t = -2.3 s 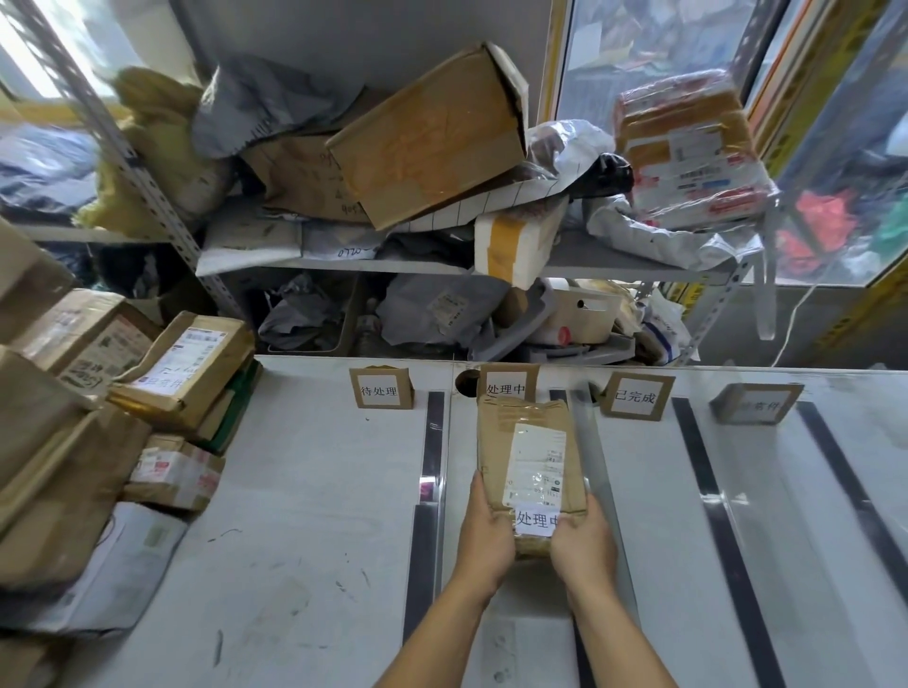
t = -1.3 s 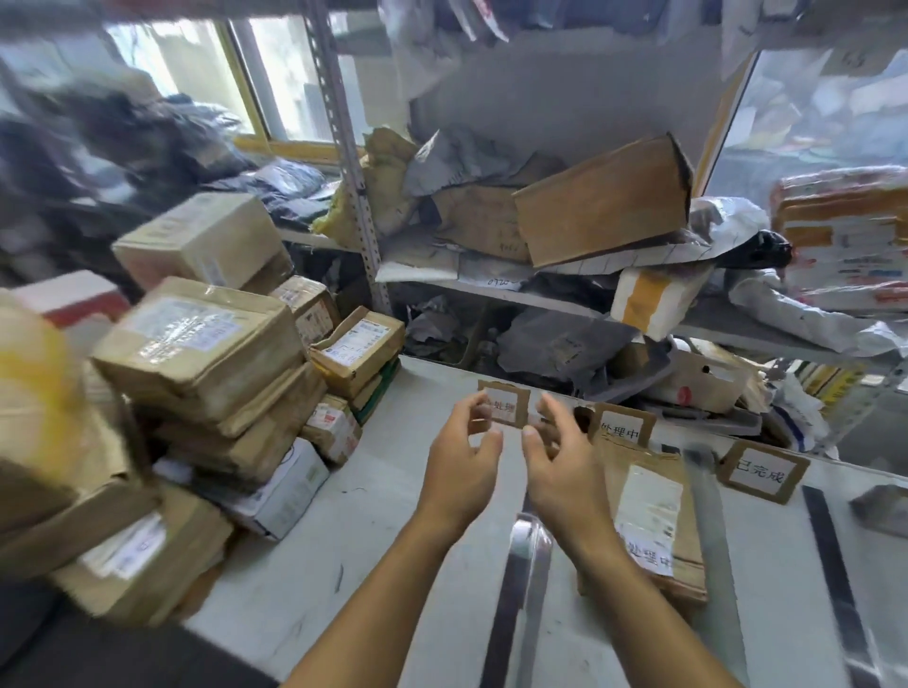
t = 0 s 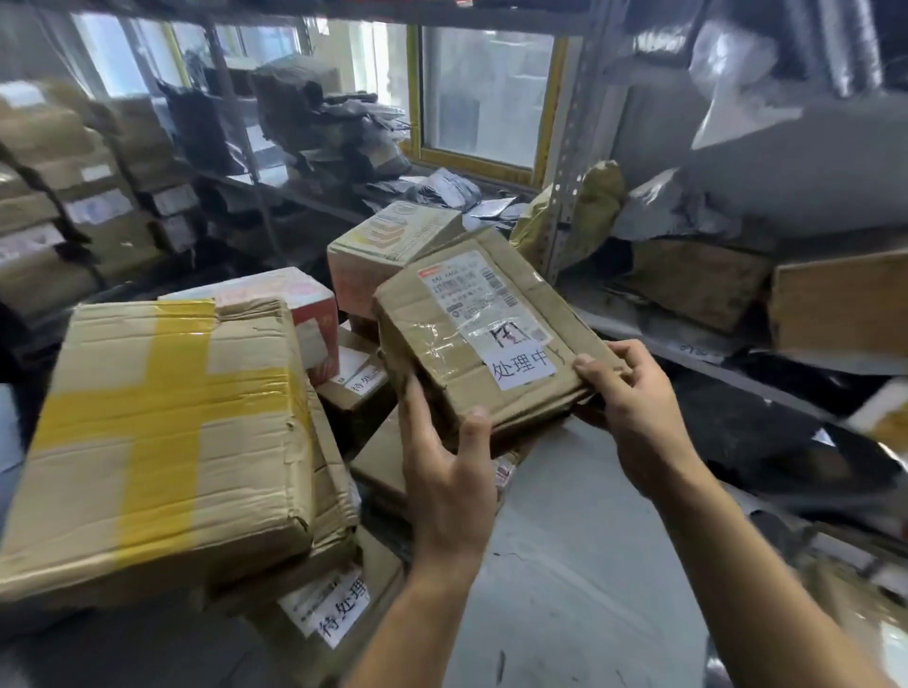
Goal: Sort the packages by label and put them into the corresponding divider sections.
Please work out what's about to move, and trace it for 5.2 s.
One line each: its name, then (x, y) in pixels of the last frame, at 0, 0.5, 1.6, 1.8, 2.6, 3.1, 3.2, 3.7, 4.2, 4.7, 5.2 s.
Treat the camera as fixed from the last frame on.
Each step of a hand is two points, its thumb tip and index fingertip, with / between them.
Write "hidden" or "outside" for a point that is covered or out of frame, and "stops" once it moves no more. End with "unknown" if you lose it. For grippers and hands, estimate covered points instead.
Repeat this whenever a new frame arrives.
wide brown box labeled 处理中 with handwritten mark: (490, 333) (873, 654) outside outside outside outside outside outside outside outside outside
left hand: (486, 406)/(428, 347) outside/(779, 584) outside outside outside outside outside outside outside outside outside
right hand: (578, 356)/(582, 351) outside outside outside outside outside outside outside outside outside outside

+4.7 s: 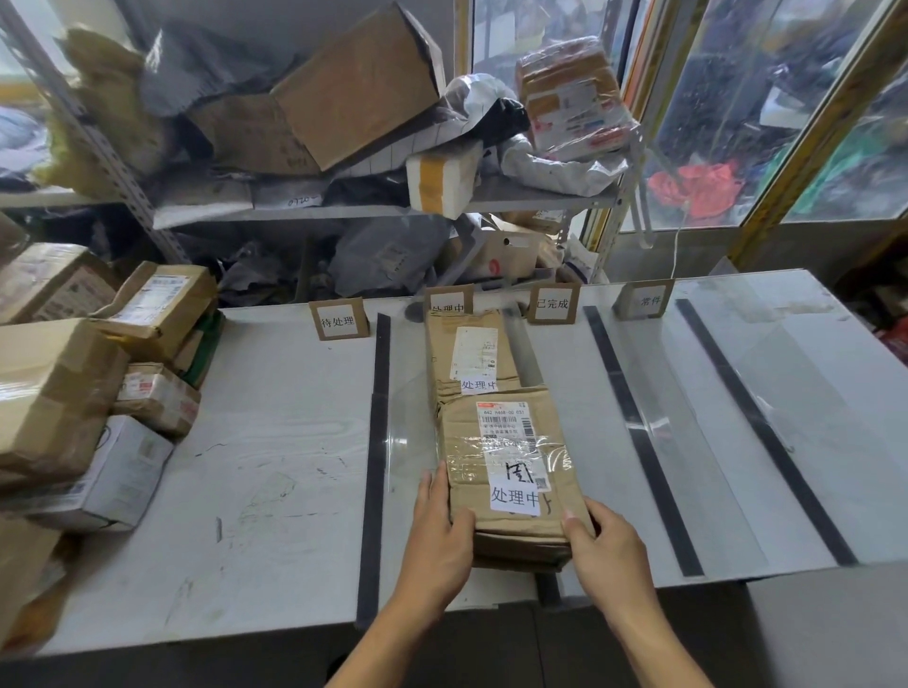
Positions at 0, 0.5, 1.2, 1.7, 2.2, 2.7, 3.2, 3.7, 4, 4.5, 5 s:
clear plastic divider with black base strip: (379, 440) (379, 440) (345, 445) (340, 427) (367, 412) (392, 419) (402, 412) stops
left hand: (466, 495)/(455, 445) (451, 520)/(438, 469) (344, 464)/(327, 458) (336, 460)/(340, 460) (378, 459)/(373, 471) (390, 456)/(390, 462) (394, 441)/(396, 446) (380, 410)/(379, 407) (305, 331)/(288, 314) (327, 342)/(322, 319) (340, 340)/(321, 310)
right hand: (564, 506)/(558, 493) (544, 519)/(561, 507) (435, 487)/(436, 473) (397, 460)/(397, 448) (393, 424)/(400, 422) (424, 429)/(419, 420) (428, 405)/(427, 403) (407, 370)/(421, 374) (361, 320)/(366, 305) (356, 328)/(382, 305) (367, 326)/(371, 315)

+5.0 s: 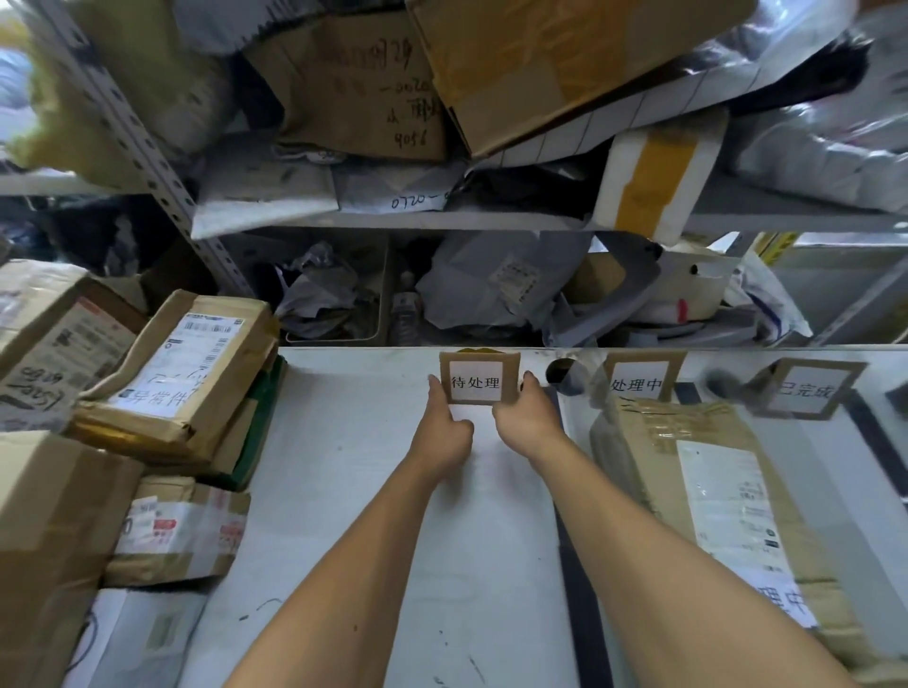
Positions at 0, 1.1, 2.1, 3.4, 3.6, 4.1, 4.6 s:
brown box labeled 异常件 with blue-marked shipping label: (57, 553) outside outside (472, 615) (504, 682) outside outside
left hand: (462, 427)/(430, 372) outside outside outside/(332, 642) outside outside unknown
right hand: (505, 408)/(506, 385) outside (60, 668)/(32, 657) outside/(558, 637) outside/(614, 684) outside unknown

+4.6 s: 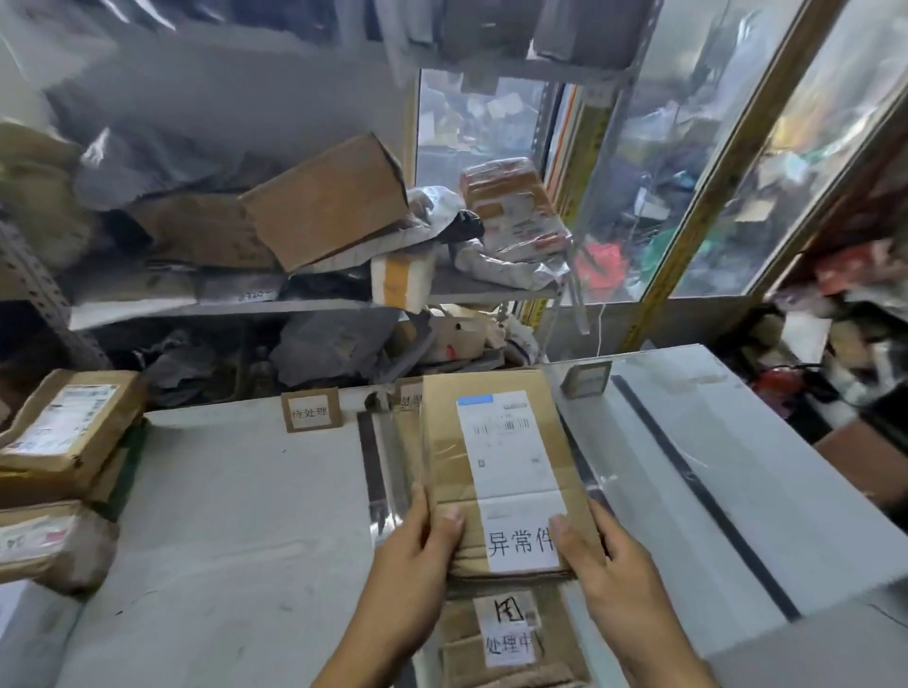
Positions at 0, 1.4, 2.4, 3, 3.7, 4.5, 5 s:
brown box labeled 异常件 with blue-marked shipping label: (499, 475) (640, 419) (663, 412) (656, 418) stops
left hand: (454, 493)/(444, 467) (655, 384)/(647, 383) (657, 388)/(650, 385) (495, 408)/(495, 391) outside unknown
right hand: (556, 524)/(547, 486) (670, 427)/(668, 422) (689, 420)/(694, 407) (547, 409)/(543, 369) outside unknown

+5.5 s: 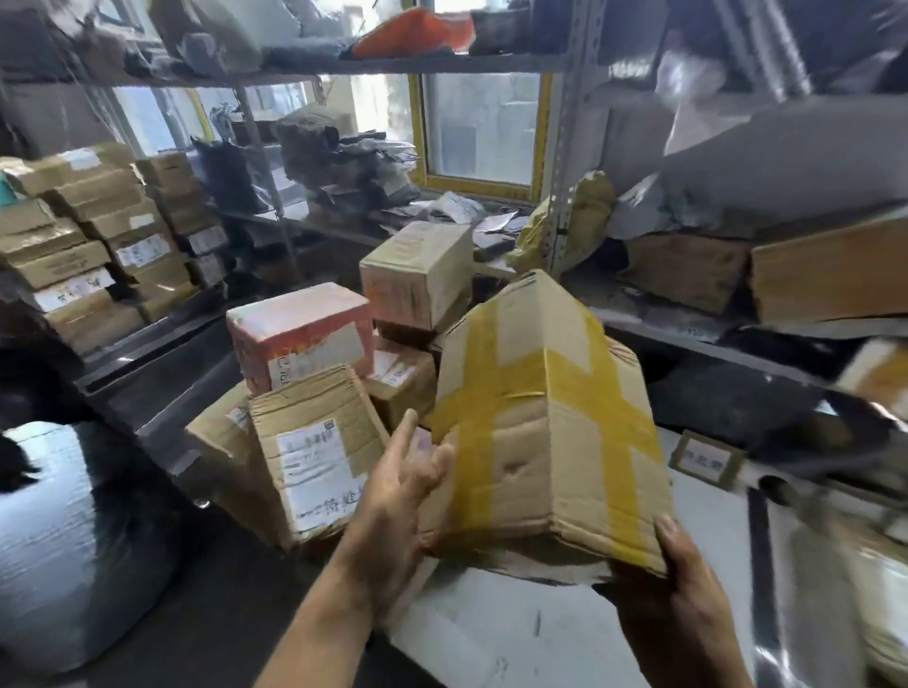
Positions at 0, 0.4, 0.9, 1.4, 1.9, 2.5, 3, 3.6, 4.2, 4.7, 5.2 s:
cardboard box with yellow tape cross: (546, 426) (659, 469) (733, 494) (761, 510) (806, 525) outside outside outside outside outside outside
left hand: (459, 448)/(435, 392) (595, 498)/(616, 489) (687, 491)/(657, 438) (715, 501)/(692, 497) (793, 533)/(755, 496) outside unknown
right hand: (617, 529)/(613, 513) (785, 568)/(748, 509) (773, 522)/(792, 466) (885, 579)/(820, 544) outside/(885, 512) outside unknown

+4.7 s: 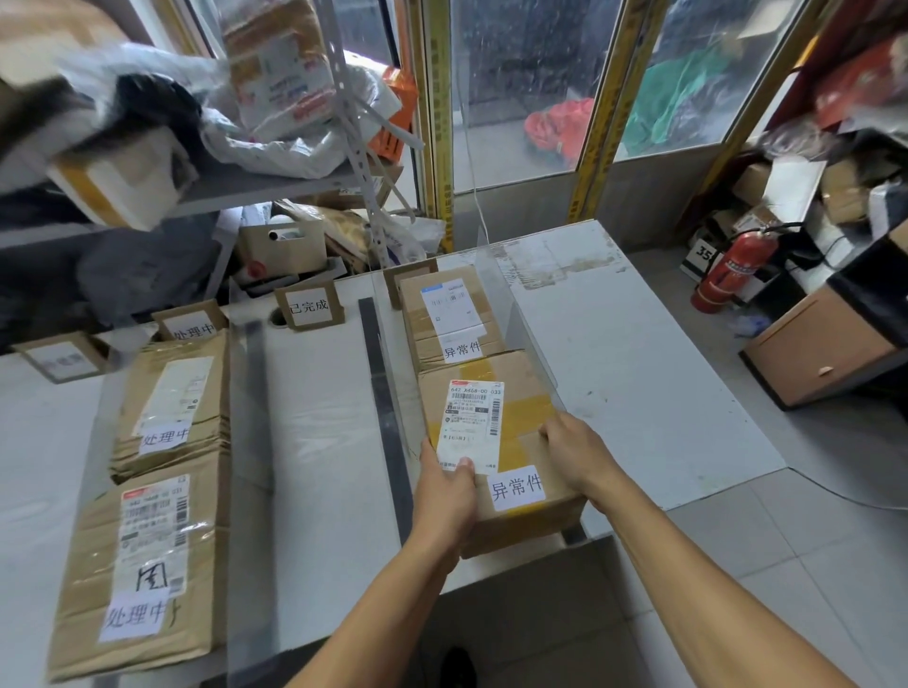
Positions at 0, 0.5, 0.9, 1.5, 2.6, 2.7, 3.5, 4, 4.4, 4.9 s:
cardboard box with yellow tape cross: (497, 444) (492, 444) (493, 425) (493, 425) (493, 425) (493, 425) (493, 425) (493, 425) hidden hidden
left hand: (467, 453)/(445, 430) (474, 465)/(438, 430) (398, 398)/(379, 362) outside outside outside outside outside outside outside
right hand: (545, 412)/(532, 435) (536, 434)/(530, 416) (427, 398)/(430, 355) outside outside outside outside outside outside/(1, 457) (63, 464)/(97, 439)

